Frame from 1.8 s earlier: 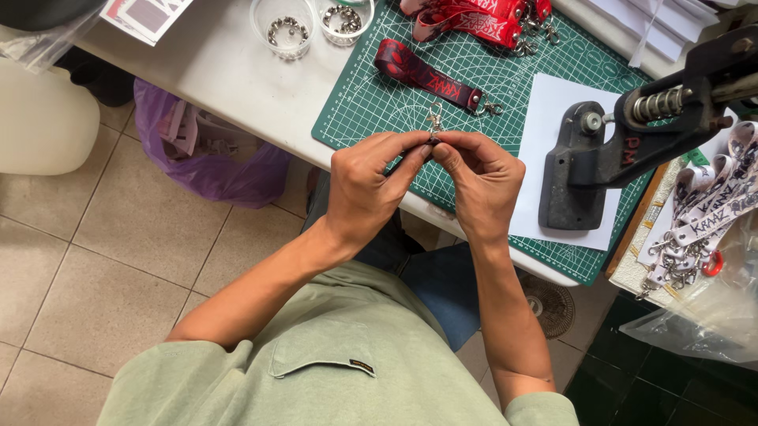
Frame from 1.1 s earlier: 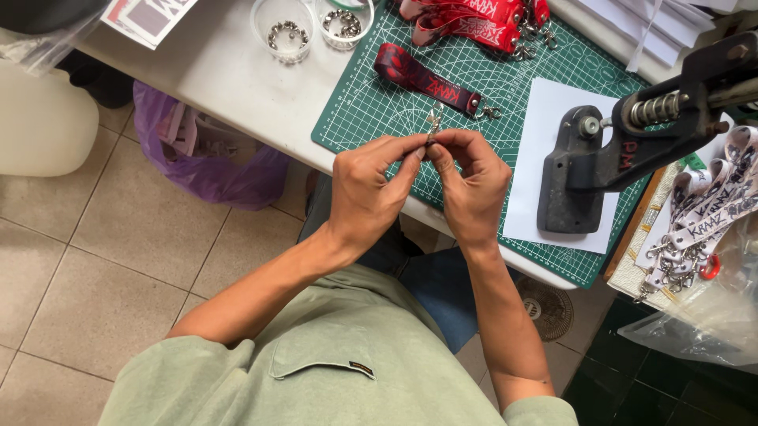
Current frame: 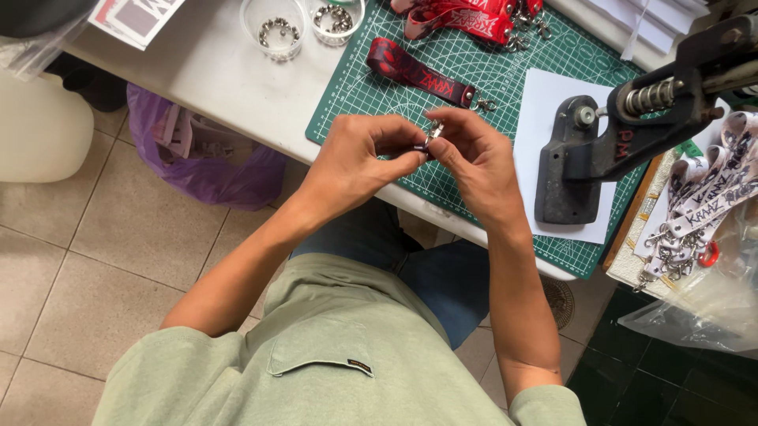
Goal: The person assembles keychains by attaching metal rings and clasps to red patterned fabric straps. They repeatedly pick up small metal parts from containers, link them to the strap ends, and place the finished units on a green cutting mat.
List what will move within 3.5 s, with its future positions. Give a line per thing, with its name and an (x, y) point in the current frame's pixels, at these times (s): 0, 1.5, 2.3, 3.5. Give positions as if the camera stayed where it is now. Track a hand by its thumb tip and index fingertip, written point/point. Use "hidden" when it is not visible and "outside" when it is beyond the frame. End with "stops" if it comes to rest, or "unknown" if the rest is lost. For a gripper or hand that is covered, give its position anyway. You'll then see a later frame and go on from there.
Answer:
dark red patterned strap with metal clasp: (422, 146) (444, 196) (451, 215) (432, 124)
left hand: (420, 156)/(424, 144) (421, 198)/(434, 185) (436, 215)/(443, 198) (416, 128)/(416, 124)
right hand: (430, 143)/(426, 118) (430, 197)/(452, 185) (425, 221)/(455, 203) (438, 137)/(435, 124)

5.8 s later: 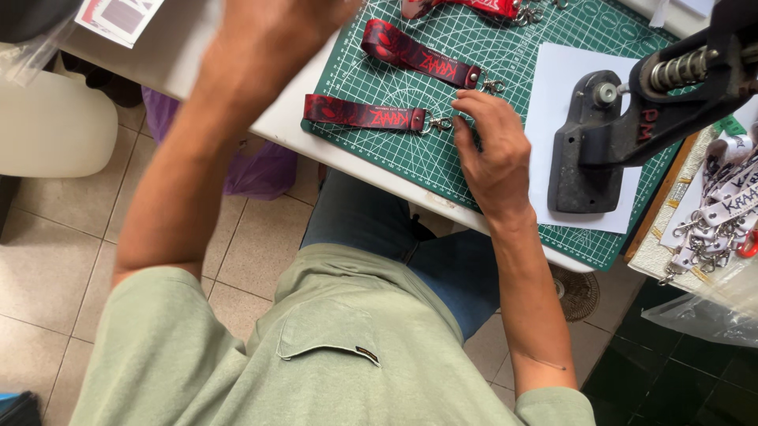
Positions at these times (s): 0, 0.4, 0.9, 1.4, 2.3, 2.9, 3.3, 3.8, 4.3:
dark red patterned strap with metal clasp: (370, 115) (370, 115) (392, 117) (399, 119) (408, 124) stops
small silver rivet cap: hidden (466, 124) (437, 123) (435, 124) (433, 133) (433, 132) hidden hidden hidden
left hand: (374, 27)/(369, 15) (463, 127)/(462, 121) (416, 119)/(422, 86) (410, 130)/(416, 106) (424, 139)/(418, 124) (422, 137)/(414, 122) (425, 137)/(420, 122) stops
right hand: (454, 118)/(458, 105) (458, 128)/(471, 126) (439, 131)/(446, 124) (432, 138)/(438, 128) (438, 136)/(442, 133) (436, 138)/(437, 133) (433, 139)/(436, 133) (437, 137)/(439, 134) (433, 138)/(434, 116)

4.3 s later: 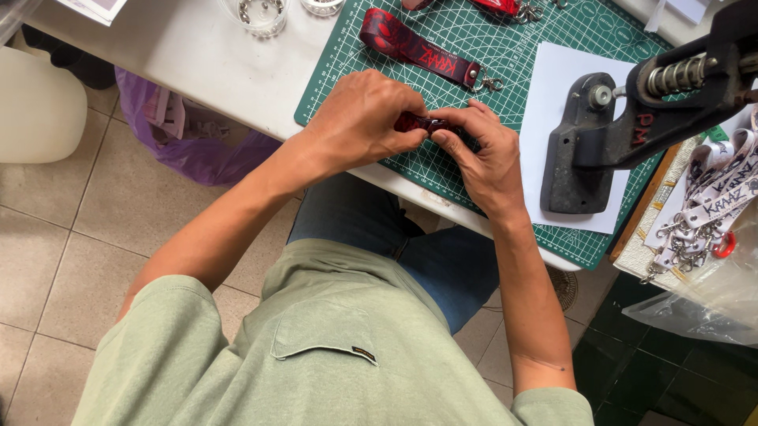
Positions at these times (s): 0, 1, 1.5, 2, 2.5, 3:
dark red patterned strap with metal clasp: (411, 122) (412, 122) (407, 133) (405, 138) (415, 117) (413, 114)
left hand: (424, 131)/(420, 119) (424, 130)/(417, 117) (422, 143)/(413, 133) (422, 151)/(412, 138) (426, 134)/(420, 112) (436, 136)/(429, 121)
right hand: (430, 135)/(432, 112) (429, 137)/(432, 123) (433, 146)/(433, 134) (431, 148)/(432, 139) (442, 134)/(440, 110) (446, 131)/(442, 113)

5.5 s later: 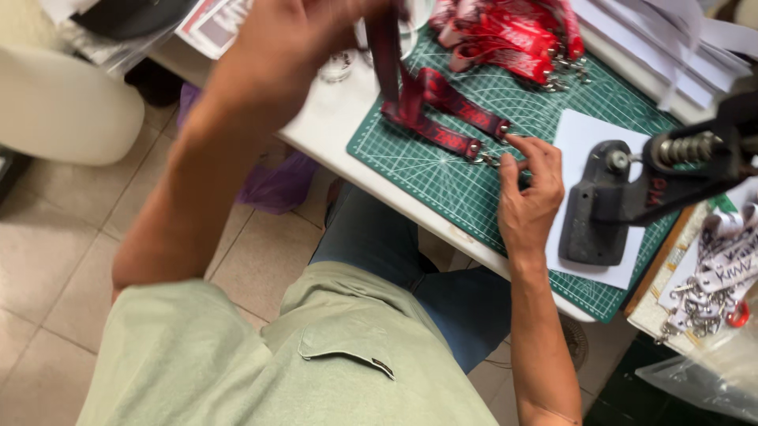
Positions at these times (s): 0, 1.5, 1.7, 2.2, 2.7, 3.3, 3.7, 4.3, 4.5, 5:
dark red patterned strap with metal clasp: (385, 53) (316, 146) (316, 147) (317, 149) (316, 148) (317, 148) (311, 149) (433, 186) (441, 181) (431, 202)
small silver rivet post: hidden hidden (336, 45) (332, 48) (329, 51) (323, 43) (375, 99) (449, 179) (472, 204) (457, 187)
left hand: (373, 43)/(378, 53) (311, 129)/(319, 115) (312, 129)/(320, 115) (311, 129)/(319, 115) (304, 124)/(315, 114) (304, 121)/(318, 114) (310, 131)/(311, 116) (449, 188)/(454, 174) (452, 184)/(455, 170) (449, 180)/(453, 165)
right hand: (503, 153)/(508, 134) (329, 49)/(331, 36) (327, 49)/(326, 33) (319, 48)/(319, 35) (326, 51)/(326, 44) (325, 42)/(324, 43) (326, 59)/(337, 53) (484, 194)/(477, 188) (484, 204)/(481, 194) (460, 193)/(463, 184)

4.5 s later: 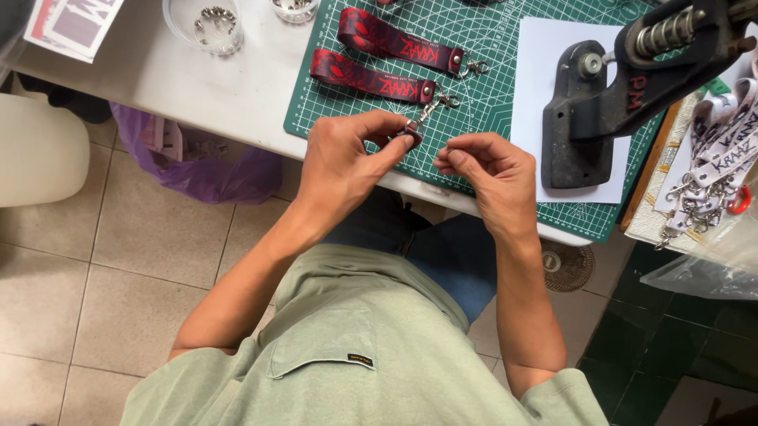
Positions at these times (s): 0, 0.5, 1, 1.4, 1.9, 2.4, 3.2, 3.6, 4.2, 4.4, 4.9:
dark red patterned strap with metal clasp: (398, 140) (393, 164) (393, 166) (393, 169) (394, 171) (395, 174) (400, 166) (446, 158) (449, 219) (450, 226) (447, 230)
small silver rivet post: (441, 154) (420, 140) (415, 136) (416, 137) (417, 137) hidden hidden hidden hidden hidden hidden
left hand: (410, 139)/(411, 122) (406, 137)/(408, 117) (408, 136)/(410, 121) (408, 136)/(410, 122) (413, 138)/(415, 122) (414, 144)/(416, 127) (409, 147)/(415, 129) (431, 163)/(438, 144) (436, 222)/(443, 207) (436, 230)/(441, 214) (435, 232)/(439, 213)
right hand: (453, 151)/(448, 141) (425, 146)/(425, 135) (420, 142)/(421, 136) (420, 142)/(420, 135) (421, 140)/(426, 116) (424, 143)/(422, 129) (418, 144)/(419, 137) (435, 154)/(437, 135) (442, 220)/(469, 209) (439, 226)/(467, 211) (432, 227)/(460, 217)

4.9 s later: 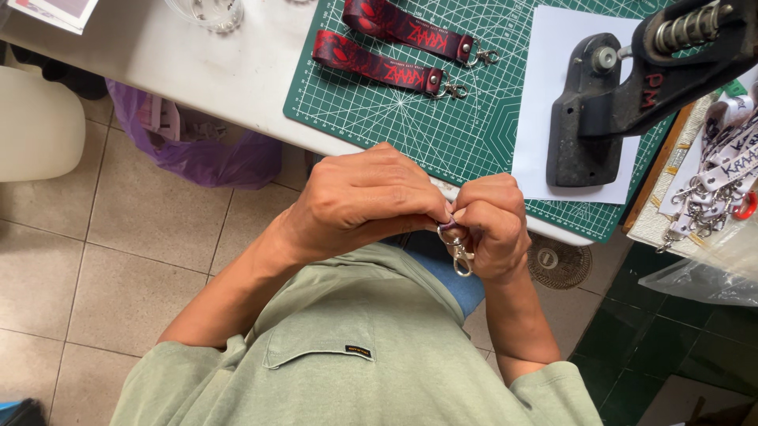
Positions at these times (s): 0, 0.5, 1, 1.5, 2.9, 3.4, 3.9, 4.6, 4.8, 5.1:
dark red patterned strap with metal clasp: (448, 225) (451, 227) (445, 188) (438, 176) (362, 100) (362, 100) (362, 100) (362, 100) (362, 100) (389, 110)
small silver rivet cap: hidden hidden hidden hidden hidden hidden hidden (463, 127) (457, 120) (441, 124)
left hand: (436, 228)/(441, 208) (440, 224)/(443, 203) (440, 196)/(441, 175) (433, 187)/(433, 168) unknown
right hand: (433, 221)/(461, 212) (435, 213)/(465, 217) (445, 182)/(465, 175) (444, 179)/(451, 170) (431, 131)/(440, 107) (439, 121)/(450, 97) (454, 112)/(465, 98) (458, 129)/(470, 126) (455, 122)/(464, 116) (444, 129)/(447, 120)

